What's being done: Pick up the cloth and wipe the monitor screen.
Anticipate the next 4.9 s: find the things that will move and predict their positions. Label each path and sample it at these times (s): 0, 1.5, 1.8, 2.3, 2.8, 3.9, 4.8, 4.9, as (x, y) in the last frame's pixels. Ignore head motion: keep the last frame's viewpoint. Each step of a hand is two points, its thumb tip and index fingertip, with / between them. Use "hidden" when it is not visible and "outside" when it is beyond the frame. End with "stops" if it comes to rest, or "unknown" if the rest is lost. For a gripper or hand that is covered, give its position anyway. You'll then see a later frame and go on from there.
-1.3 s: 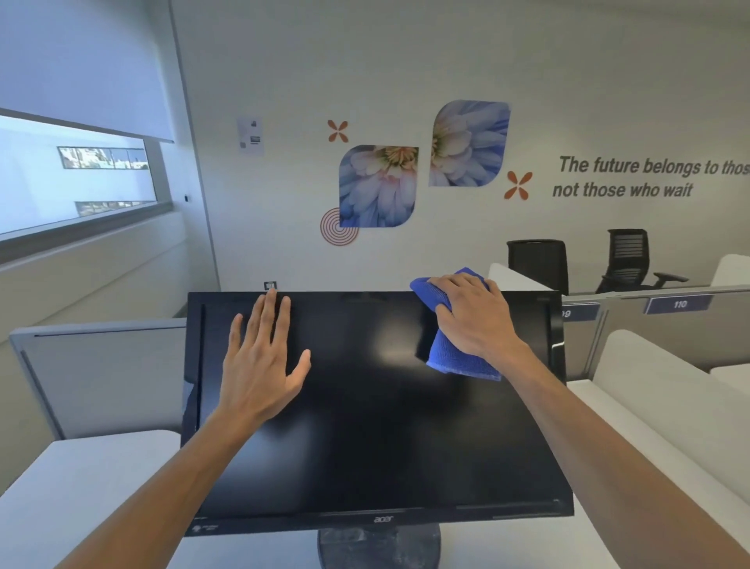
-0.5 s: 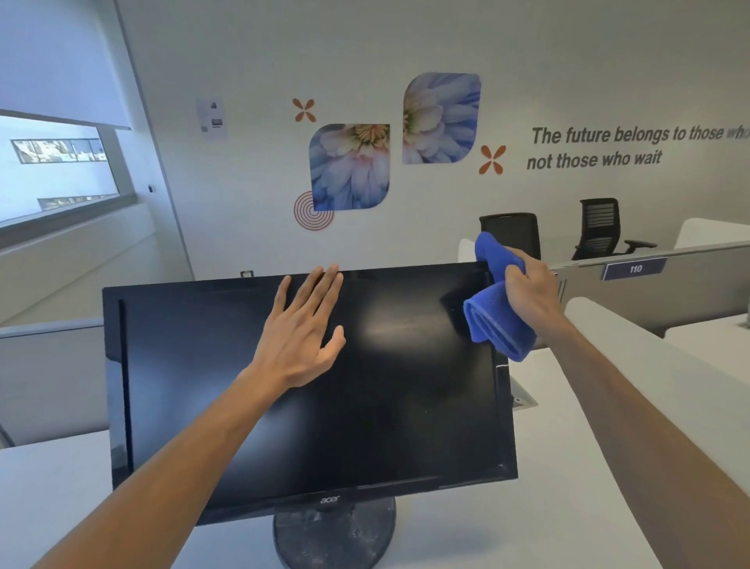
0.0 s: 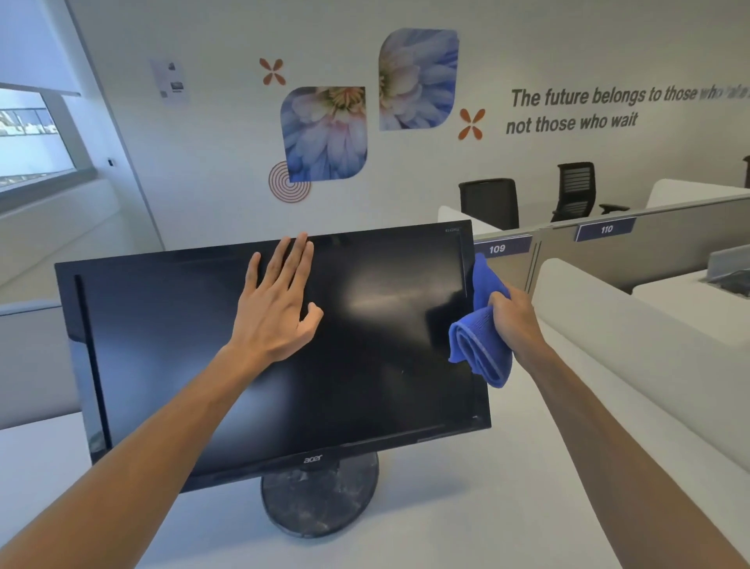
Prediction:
blue microfiber cloth: (482, 324) (493, 465) (491, 472) (502, 468) (478, 483) (276, 516) (157, 537) (155, 537)
left hand: (310, 305)/(305, 244) (204, 424)/(168, 371) (172, 451)/(128, 400) (147, 465)/(121, 407) (153, 465)/(130, 406) (110, 541)/(101, 456) (99, 557)/(98, 470) (96, 560)/(96, 471)
right hand: (496, 297)/(488, 304) (488, 469)/(492, 426) (481, 463)/(485, 425) (482, 460)/(487, 435) (477, 437)/(480, 429) (236, 514)/(241, 488) (100, 520)/(115, 483) (99, 520)/(114, 495)

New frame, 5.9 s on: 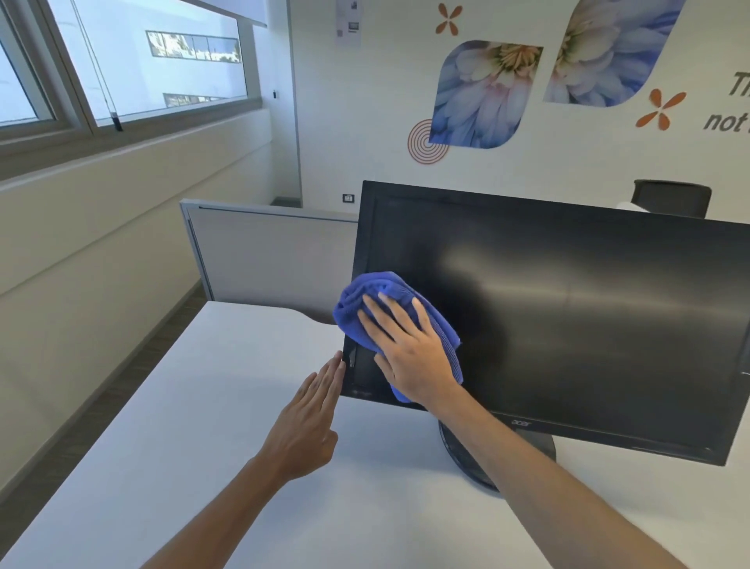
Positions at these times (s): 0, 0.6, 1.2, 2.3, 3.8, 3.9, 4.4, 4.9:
blue microfiber cloth: (393, 328) (385, 248) (368, 370) (388, 204) (410, 400) (432, 403) (527, 432) (639, 460)
left hand: (324, 430)/(339, 363) (326, 433)/(338, 369) (305, 422)/(311, 395) (363, 401)/(345, 345) (347, 393)/(347, 339) (344, 403)/(347, 341) (360, 410)/(358, 344) (360, 412)/(356, 344)
right hand: (379, 338)/(368, 301) (363, 274)/(351, 240) (342, 414)/(345, 396) (359, 218)/(356, 197) (394, 433)/(389, 398) (413, 439)/(407, 401) (510, 462)/(508, 424) (627, 479)/(616, 444)

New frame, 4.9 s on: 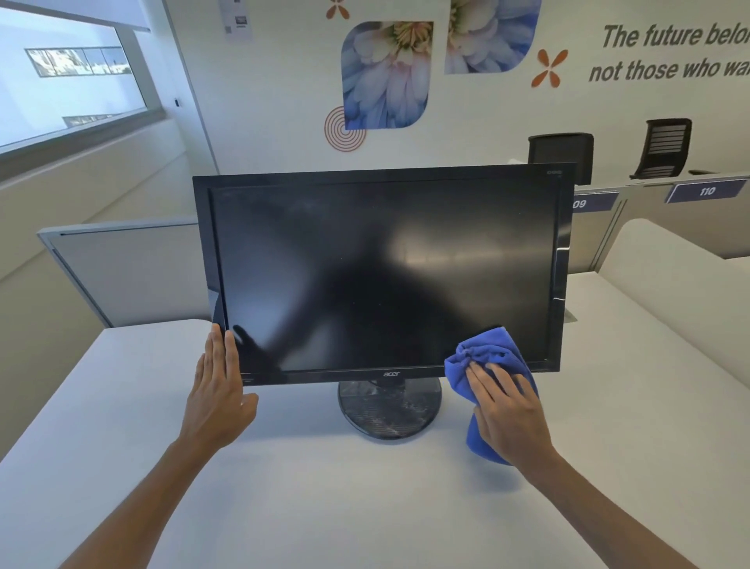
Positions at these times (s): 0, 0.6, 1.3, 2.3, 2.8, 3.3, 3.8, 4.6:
blue microfiber cloth: (490, 382) (554, 388) (564, 211) (532, 362) (492, 339) (499, 338) (495, 351) (478, 339)
right hand: (479, 400)/(475, 373) (553, 387)/(551, 365) (553, 216)/(559, 181) (550, 349)/(549, 322) (479, 342)/(492, 311) (490, 338)/(497, 310) (484, 345)/(491, 319) (467, 341)/(467, 313)

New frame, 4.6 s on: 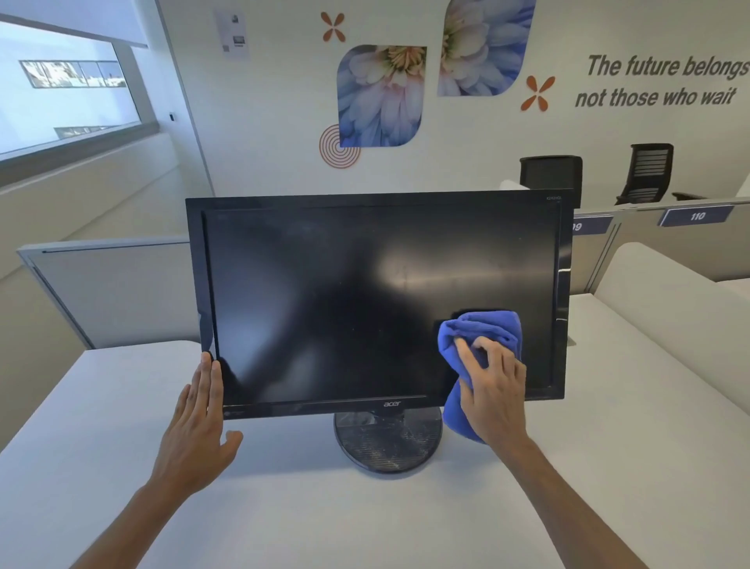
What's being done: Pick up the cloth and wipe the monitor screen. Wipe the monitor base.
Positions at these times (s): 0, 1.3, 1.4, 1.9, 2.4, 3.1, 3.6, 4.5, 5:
blue microfiber cloth: (479, 367) (260, 269) (276, 268) (457, 258) (521, 262) (591, 326) (537, 396) (466, 453) (452, 451)
left hand: (236, 433)/(217, 367) (238, 428)/(214, 361) (235, 424)/(212, 359) (235, 430)/(215, 363) (236, 434)/(215, 365) (305, 372)/(283, 321) (340, 395)/(326, 349) (318, 491)/(310, 454) (342, 478)/(330, 434)
right hand: (468, 369)/(468, 340) (229, 278)/(222, 236) (248, 277)/(240, 235) (434, 253)/(458, 211) (496, 253)/(522, 217) (619, 303)/(608, 303) (543, 367)/(533, 362) (437, 437)/(445, 416) (421, 425)/(421, 400)

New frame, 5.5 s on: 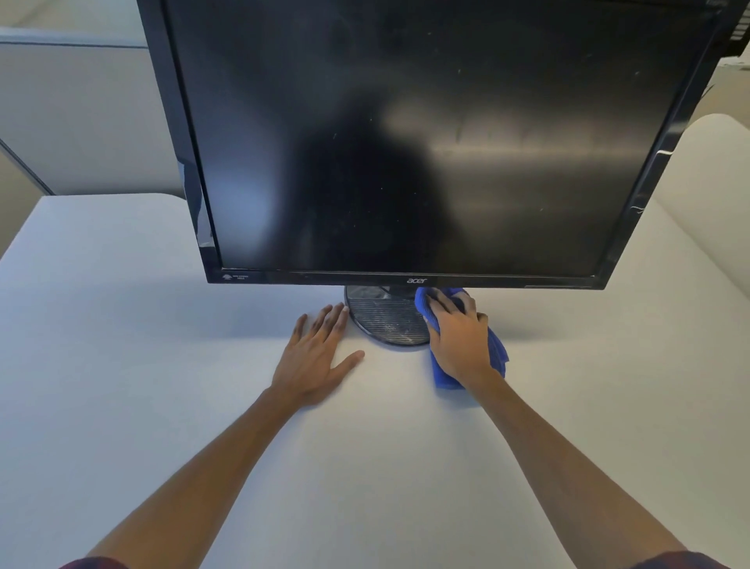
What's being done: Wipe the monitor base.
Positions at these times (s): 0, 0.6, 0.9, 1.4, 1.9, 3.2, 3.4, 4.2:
blue microfiber cloth: (462, 340) (462, 331) (461, 345) (389, 332) (394, 334) (442, 349) (414, 344) (429, 344)
right hand: (434, 325)/(431, 297) (443, 306)/(448, 290) (435, 324)/(437, 302) (365, 331)/(360, 299) (363, 319)/(362, 291) (405, 327)/(386, 305) (384, 326)/(361, 309) (401, 329)/(373, 319)

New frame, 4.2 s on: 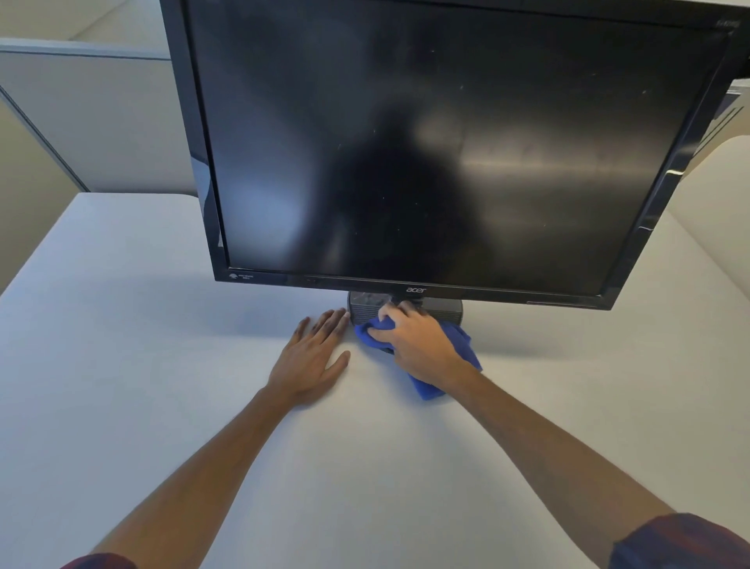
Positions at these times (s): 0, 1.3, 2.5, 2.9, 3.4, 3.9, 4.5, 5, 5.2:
blue microfiber cloth: (427, 353) (437, 360) (475, 353) (424, 348) (407, 347) (475, 358) (388, 345) (469, 360) (478, 357)
right hand: (399, 336)/(373, 325) (404, 344)/(374, 336) (449, 329)/(436, 308) (392, 326)/(387, 299) (378, 330)/(373, 301) (444, 336)/(446, 306) (352, 327)/(351, 305) (442, 336)/(435, 308) (458, 325)/(462, 297)

